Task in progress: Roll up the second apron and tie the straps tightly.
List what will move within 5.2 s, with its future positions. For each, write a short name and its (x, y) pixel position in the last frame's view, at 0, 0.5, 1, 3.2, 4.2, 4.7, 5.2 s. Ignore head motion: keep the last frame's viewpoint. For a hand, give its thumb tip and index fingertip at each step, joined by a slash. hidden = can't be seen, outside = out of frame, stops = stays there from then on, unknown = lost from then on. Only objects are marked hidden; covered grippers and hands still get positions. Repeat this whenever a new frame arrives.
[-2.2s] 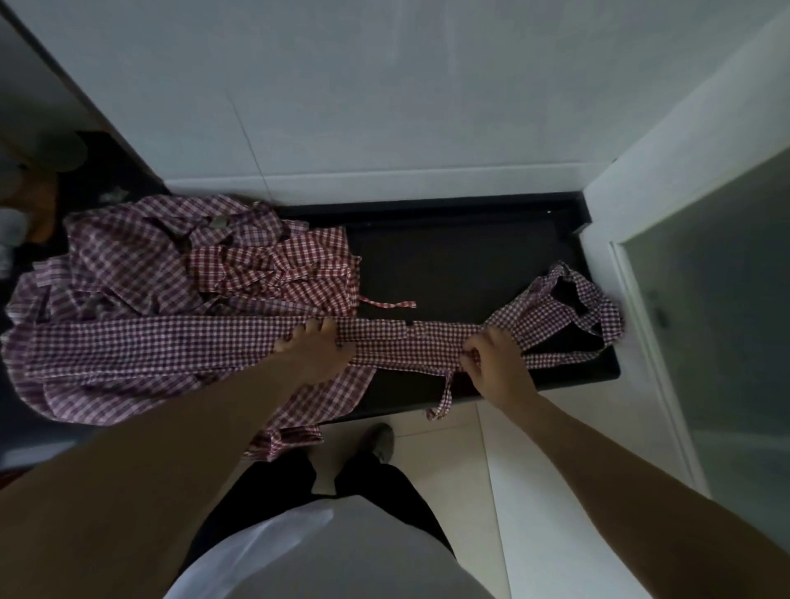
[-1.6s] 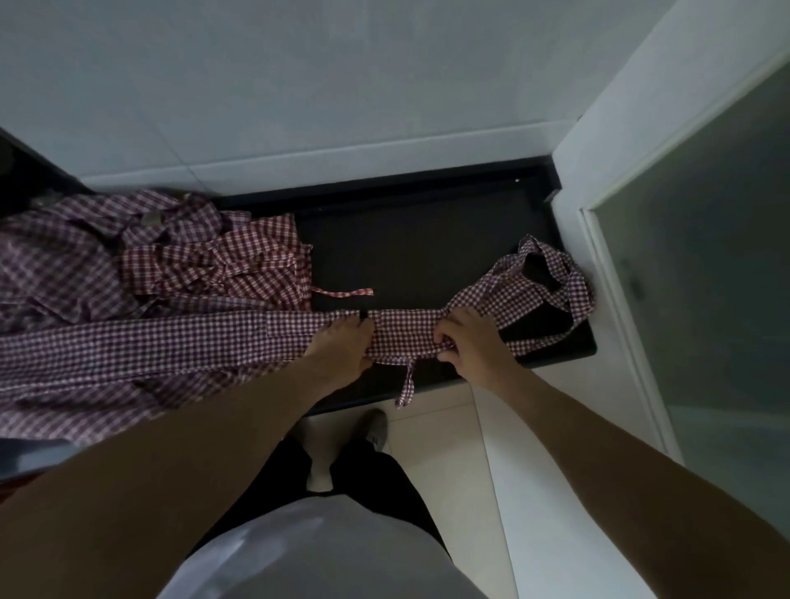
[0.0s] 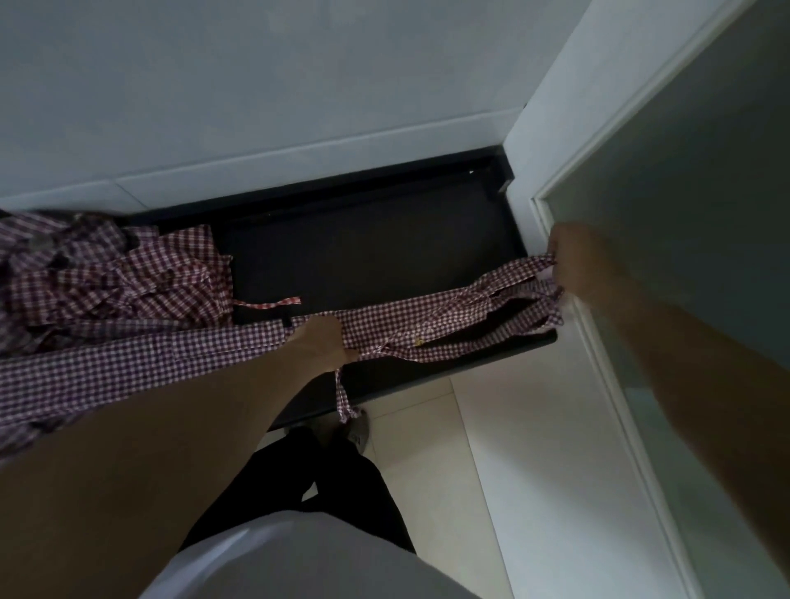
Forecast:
red and white checkered apron: (274, 336) (250, 334) (248, 335) (354, 318) (317, 318) (398, 328) (382, 326)
right hand: (564, 260)/(558, 248) (542, 264)/(533, 261) (515, 258)/(514, 237) (401, 323)/(403, 290) (466, 286)/(492, 287) (470, 282)/(480, 273) (451, 295)/(447, 287)

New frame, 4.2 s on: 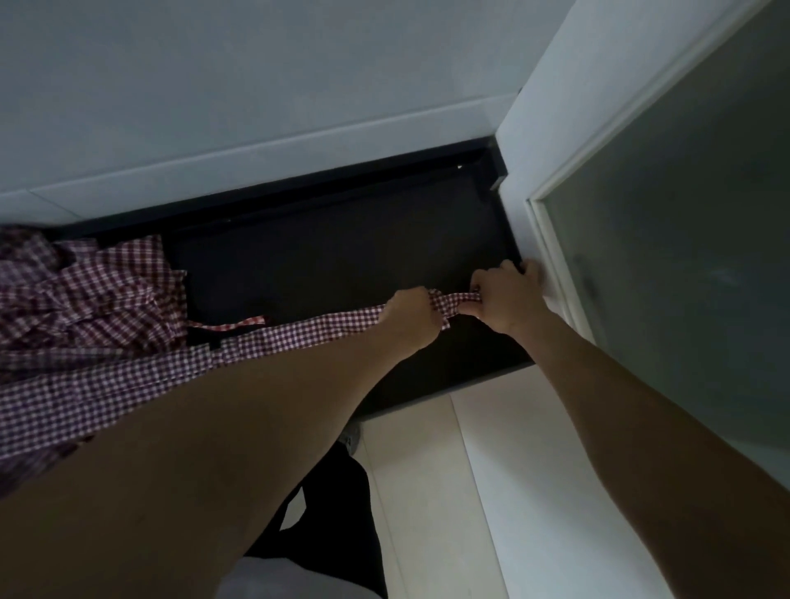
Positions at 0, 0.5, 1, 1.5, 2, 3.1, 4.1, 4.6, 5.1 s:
red and white checkered apron: (284, 337) (373, 350) (356, 347) (345, 356) (243, 345) (229, 362) (241, 385) (239, 388) (187, 371)
left hand: (440, 311)/(431, 316) (421, 270)/(433, 319) (428, 299)/(412, 299) (404, 324)/(394, 302) (382, 313)/(377, 302) (378, 331)/(373, 328) (338, 332)/(334, 334) (281, 362)/(275, 332) (301, 354)/(288, 356)
right hand: (452, 300)/(481, 299) (454, 301)/(465, 289) (433, 314)/(429, 304) (426, 300)/(441, 298) (418, 298)/(441, 302) (427, 298)/(434, 312) (296, 342)/(297, 337) (318, 357)/(347, 329) (328, 346)/(337, 340)

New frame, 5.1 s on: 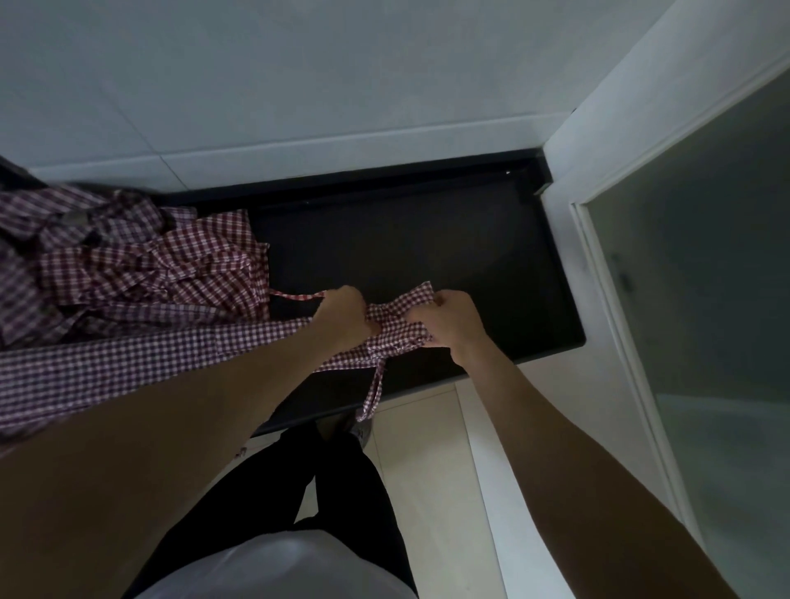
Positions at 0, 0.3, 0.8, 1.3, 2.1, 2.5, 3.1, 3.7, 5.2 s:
red and white checkered apron: (278, 331) (327, 361) (306, 355) (315, 361) (311, 354) (325, 350) (363, 347) (343, 347) (340, 348)
left hand: (375, 324)/(362, 326) (381, 278)/(395, 317) (355, 312)/(346, 312) (331, 337)/(313, 307) (375, 307)/(342, 326) (385, 295)/(350, 291) (434, 279)/(422, 301) (404, 310)/(403, 300) (409, 323)/(388, 319)
right hand: (406, 316)/(412, 312) (390, 294)/(384, 314) (378, 339)/(383, 319) (339, 346)/(349, 336) (382, 328)/(392, 320) (354, 354)/(401, 290) (415, 327)/(436, 308) (410, 343)/(425, 314) (406, 331)/(426, 304)

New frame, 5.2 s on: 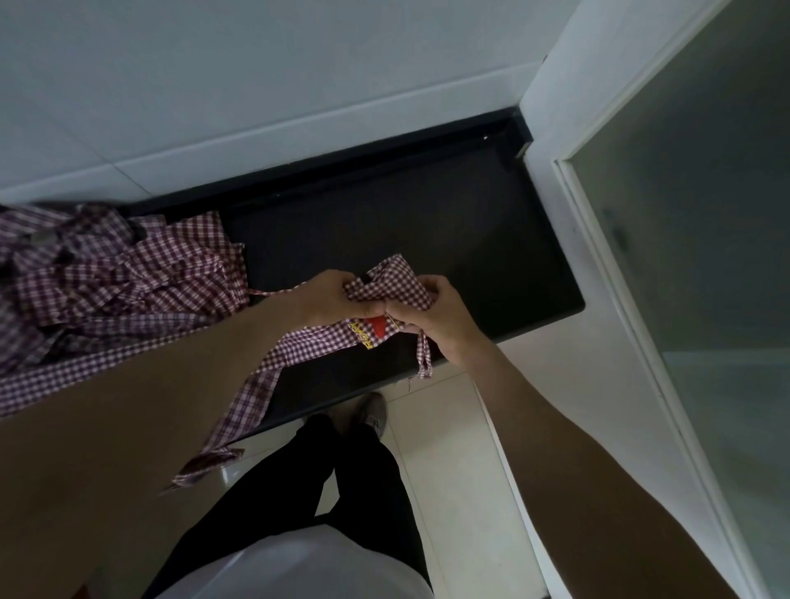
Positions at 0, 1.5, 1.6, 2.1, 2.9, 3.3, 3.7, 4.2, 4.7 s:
red and white checkered apron: (321, 340) (353, 325) (363, 316) (412, 251) (423, 151) (474, 107) (446, 183) (453, 188) (493, 136)
left hand: (387, 306)/(370, 305) (394, 247)/(409, 255) (403, 250)/(426, 244) (456, 220)/(475, 189) outside/(524, 38) (481, 131)/(489, 142) (479, 154)/(500, 151) (502, 73)/(512, 129) (490, 163)/(491, 185)
right hand: (385, 315)/(408, 285) (415, 243)/(438, 195) (423, 237)/(444, 182) (499, 165)/(521, 50) (529, 62)/outside outside (557, 77)/outside (561, 132)/outside (564, 32)/(590, 6)

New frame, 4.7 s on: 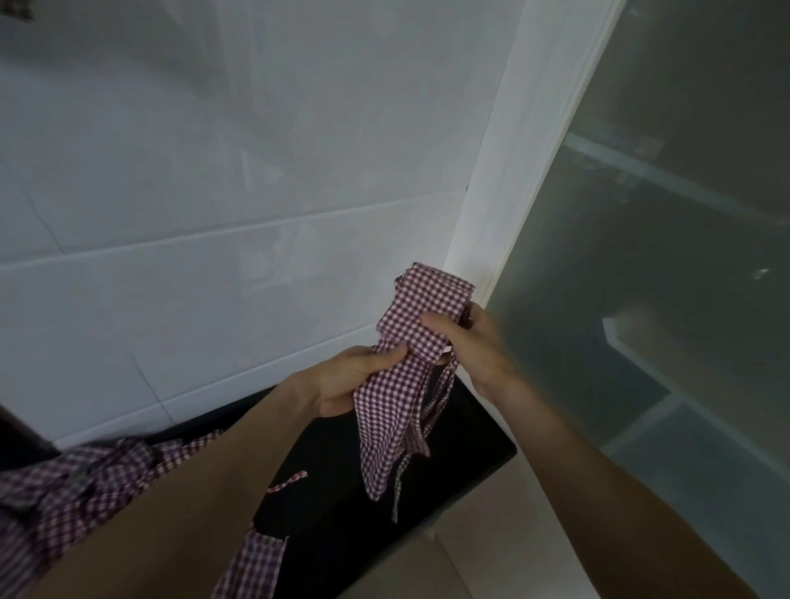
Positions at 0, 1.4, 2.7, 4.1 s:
red and white checkered apron: (411, 346) (389, 382) (401, 365) (385, 342)
left hand: (412, 356)/(417, 366) (397, 353)/(409, 375) (398, 379)/(398, 365) (349, 326)/(377, 328)
right hand: (425, 311)/(433, 299) (423, 379)/(404, 360) (411, 340)/(415, 354) (402, 348)/(396, 348)

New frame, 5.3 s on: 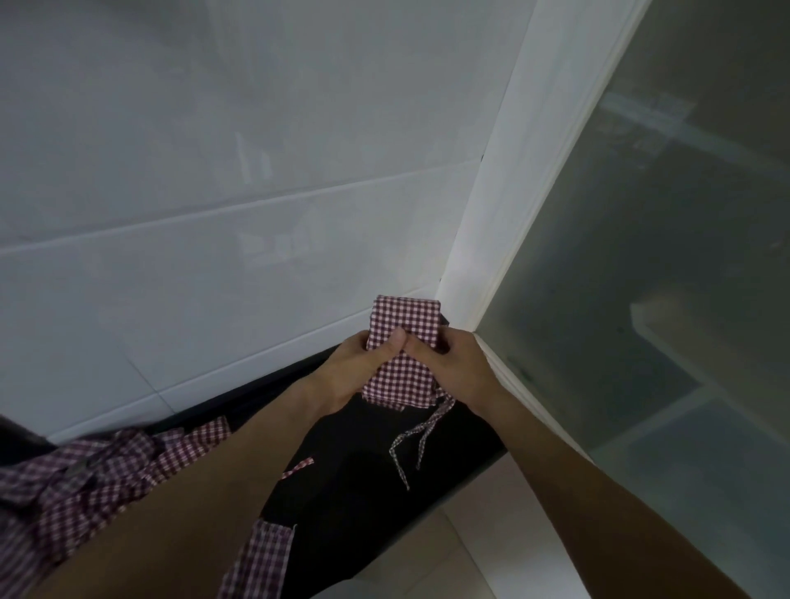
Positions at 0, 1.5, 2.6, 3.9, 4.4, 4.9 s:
red and white checkered apron: (404, 352) (358, 361) (405, 378) (385, 359) (393, 392) (411, 384)
left hand: (410, 337)/(407, 339) (357, 333)/(345, 349) (405, 373)/(403, 359) (375, 358)/(403, 388) (374, 386)/(368, 432) (363, 391)/(372, 405)
right hand: (402, 333)/(406, 334) (443, 354)/(470, 376) (450, 345)/(441, 362) (405, 375)/(412, 353) (399, 384)/(401, 365) (424, 366)/(419, 396)

